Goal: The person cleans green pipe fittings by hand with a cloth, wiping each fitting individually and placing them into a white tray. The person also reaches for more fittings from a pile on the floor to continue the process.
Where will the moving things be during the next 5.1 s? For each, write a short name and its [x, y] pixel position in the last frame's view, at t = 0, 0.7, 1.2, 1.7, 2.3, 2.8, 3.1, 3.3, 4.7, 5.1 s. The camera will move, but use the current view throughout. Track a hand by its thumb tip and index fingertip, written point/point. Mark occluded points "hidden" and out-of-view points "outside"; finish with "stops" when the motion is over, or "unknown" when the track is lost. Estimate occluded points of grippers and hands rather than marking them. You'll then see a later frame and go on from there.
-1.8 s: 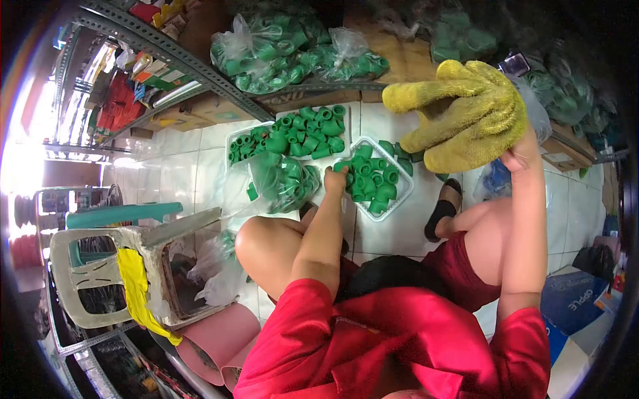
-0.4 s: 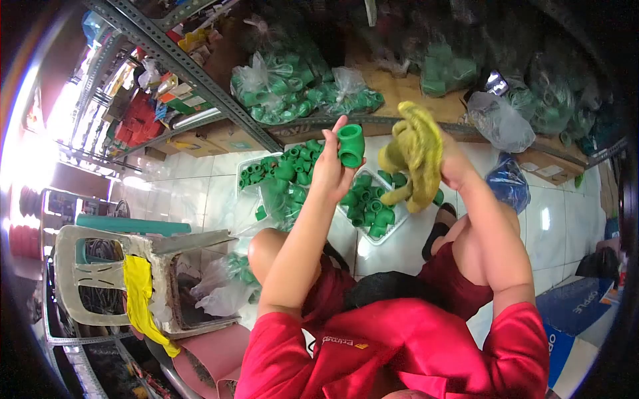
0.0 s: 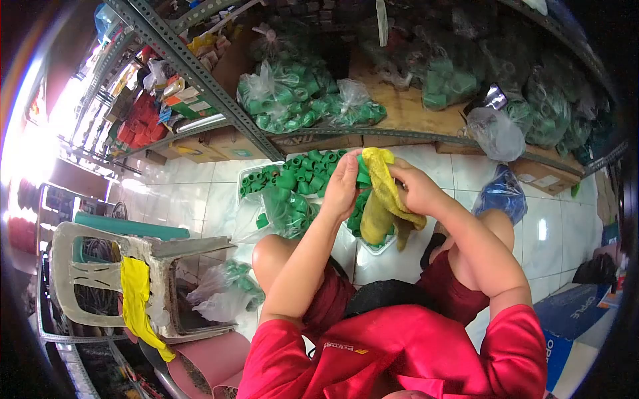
yellow cloth: [383, 198] [385, 204] [399, 207] [427, 174] [452, 141] [412, 154] [368, 135] [281, 157] [291, 170] [340, 159]
green pipe elbow fitting: [362, 170] [363, 173] [377, 175] [351, 167] [365, 212] hidden hidden hidden hidden hidden
green pipe elbow fitting: [386, 187] [386, 187] [386, 187] [386, 187] [386, 187] [386, 187] [386, 187] hidden [372, 152] [369, 147]
left hand: [350, 155]/[366, 151] [353, 153]/[365, 156] [369, 164]/[373, 161] [331, 152]/[354, 152] [369, 211]/[357, 203] [423, 200]/[418, 192] [313, 130]/[318, 121] [271, 132]/[277, 116] [305, 155]/[307, 142] [341, 138]/[344, 127]
right hand: [386, 189]/[377, 170] [385, 192]/[374, 180] [387, 196]/[380, 189] [439, 147]/[424, 139] [469, 119]/[457, 114] [423, 136]/[430, 123] [409, 155]/[416, 125] [382, 196]/[362, 176] [381, 151]/[386, 152] [362, 149]/[360, 144]

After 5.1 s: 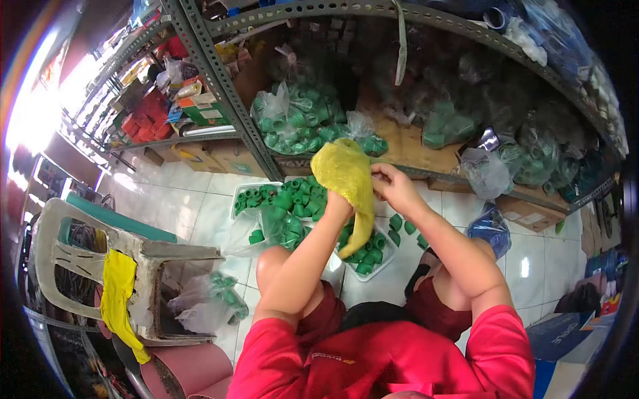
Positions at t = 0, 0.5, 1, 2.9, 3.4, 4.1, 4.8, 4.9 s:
yellow cloth: [346, 185] [360, 195] [366, 190] [365, 191] [397, 192] [384, 191] [375, 201] [363, 200]
green pipe elbow fitting: [371, 179] [370, 166] [363, 161] [363, 164] [387, 161] [377, 166] stops
left hand: [350, 166]/[353, 156] [352, 160]/[365, 159] [335, 155]/[353, 151] [354, 168]/[367, 164] [372, 169]/[380, 162] [363, 164]/[380, 162] [374, 171]/[378, 168] [369, 168]/[374, 167]
right hand: [369, 178]/[367, 173] [375, 200]/[366, 200] [402, 169]/[394, 150] [387, 181]/[396, 160] [412, 147]/[397, 142] [399, 162]/[388, 154] [421, 171]/[418, 155] [416, 171]/[413, 143]

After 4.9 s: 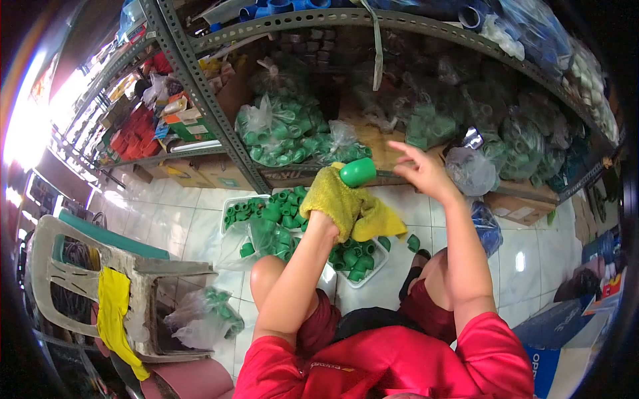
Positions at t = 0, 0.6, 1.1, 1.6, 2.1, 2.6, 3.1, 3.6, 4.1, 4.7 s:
yellow cloth: [347, 206] [340, 202] [333, 195] [334, 217] [326, 204] [323, 201] [328, 202] [330, 195] [334, 195] [366, 200]
green pipe elbow fitting: [357, 172] [358, 171] [360, 173] [344, 187] [327, 178] [316, 174] [321, 180] [297, 169] [356, 180] [369, 160]
left hand: [351, 175]/[356, 174] [367, 200]/[360, 188] [355, 192]/[349, 176] [325, 173]/[338, 173] [305, 170]/[323, 164] [296, 164]/[311, 159] [298, 162]/[313, 159] [281, 160]/[296, 157] [348, 176]/[348, 160] [314, 183]/[305, 169]
right hand: [398, 175]/[394, 148] [364, 173]/[365, 178] [374, 167]/[361, 180] [349, 195]/[354, 176] [361, 201]/[354, 200] [355, 202]/[344, 201] [355, 197]/[349, 191] [382, 181]/[366, 174] [371, 186]/[365, 158] [387, 161]/[373, 162]

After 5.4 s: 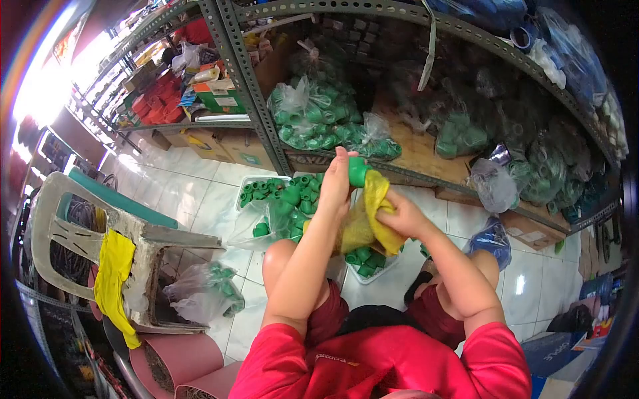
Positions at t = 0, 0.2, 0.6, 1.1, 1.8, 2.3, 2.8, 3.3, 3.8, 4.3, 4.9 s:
yellow cloth: [371, 217] [372, 227] [370, 236] [389, 222] [381, 227] [395, 214] [378, 231] [374, 237] [382, 212] [372, 238] [394, 210]
green pipe elbow fitting: [358, 172] [367, 180] [369, 179] [381, 172] [381, 169] [377, 166] [376, 185] [370, 194] [366, 187] [373, 175] [382, 173]
left hand: [337, 148]/[356, 155] [369, 160]/[371, 163] [357, 157]/[372, 163] [364, 160]/[376, 156] [374, 162]/[379, 148] [375, 168]/[372, 155] [370, 166]/[380, 169] [369, 172]/[375, 185] [357, 163]/[367, 174] [359, 162]/[368, 156] [370, 167]/[371, 155]
right hand: [383, 211]/[375, 191] [372, 215]/[368, 201] [373, 202]/[365, 194] [387, 188]/[376, 180] [386, 191]/[373, 178] [388, 192]/[378, 182] [386, 209]/[380, 196] [376, 217]/[372, 211] [378, 206]/[379, 197] [383, 194]/[376, 190] [416, 162]/[405, 160]

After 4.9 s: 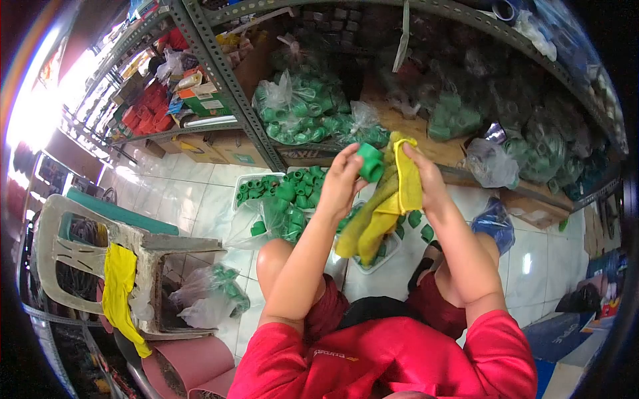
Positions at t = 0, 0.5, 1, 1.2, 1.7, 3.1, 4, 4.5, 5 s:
yellow cloth: [384, 199] [368, 204] [363, 227] [381, 222] [385, 220] [401, 164] [327, 171] [316, 189] [328, 167]
green pipe elbow fitting: [369, 163] [365, 172] [348, 161] [336, 165] [376, 188] hidden hidden hidden hidden
left hand: [355, 158]/[357, 145] [351, 153]/[359, 153] [323, 145]/[341, 142] [309, 142]/[333, 146] [375, 169]/[372, 173] [360, 181]/[375, 184] [291, 168]/[303, 147] [306, 182]/[319, 159] [326, 165]/[329, 149]
right hand: [403, 148]/[392, 147] [373, 207]/[370, 193] [362, 205]/[352, 188] [375, 213]/[364, 191] [380, 207]/[372, 202] [411, 172]/[412, 156] [413, 237]/[391, 206] [405, 204]/[401, 199] [399, 213]/[400, 210]

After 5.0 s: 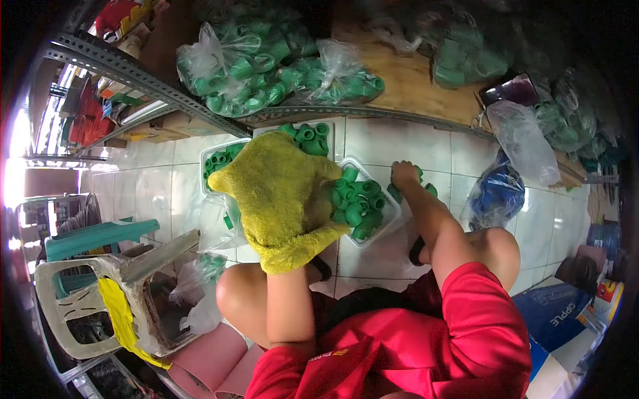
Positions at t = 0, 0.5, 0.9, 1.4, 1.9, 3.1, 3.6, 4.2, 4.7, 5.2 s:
yellow cloth: [278, 198] [275, 232] [277, 196] [270, 212] [282, 258] [326, 216] [326, 230] [307, 227] [353, 224] [365, 219]
green pipe elbow fitting: [397, 174] [397, 174] [397, 174] [354, 152] [292, 198] hidden [349, 182] [330, 192] [374, 175] [378, 177]
left hand: [270, 203]/[276, 154] [296, 226]/[284, 177] [323, 182]/[301, 148] [326, 179]/[291, 152] [275, 210]/[296, 187] [357, 230]/[351, 191] [344, 210]/[338, 167] [310, 200]/[325, 163] [355, 195]/[359, 166] [348, 181]/[369, 166]
right hand: [395, 173]/[397, 168] [410, 179]/[409, 170] [393, 181]/[405, 174] [360, 159]/[372, 142] [360, 176]/[360, 134] [354, 180]/[351, 148] [343, 206]/[353, 156] [342, 220]/[347, 166] [372, 170]/[355, 158] [385, 169]/[361, 163]

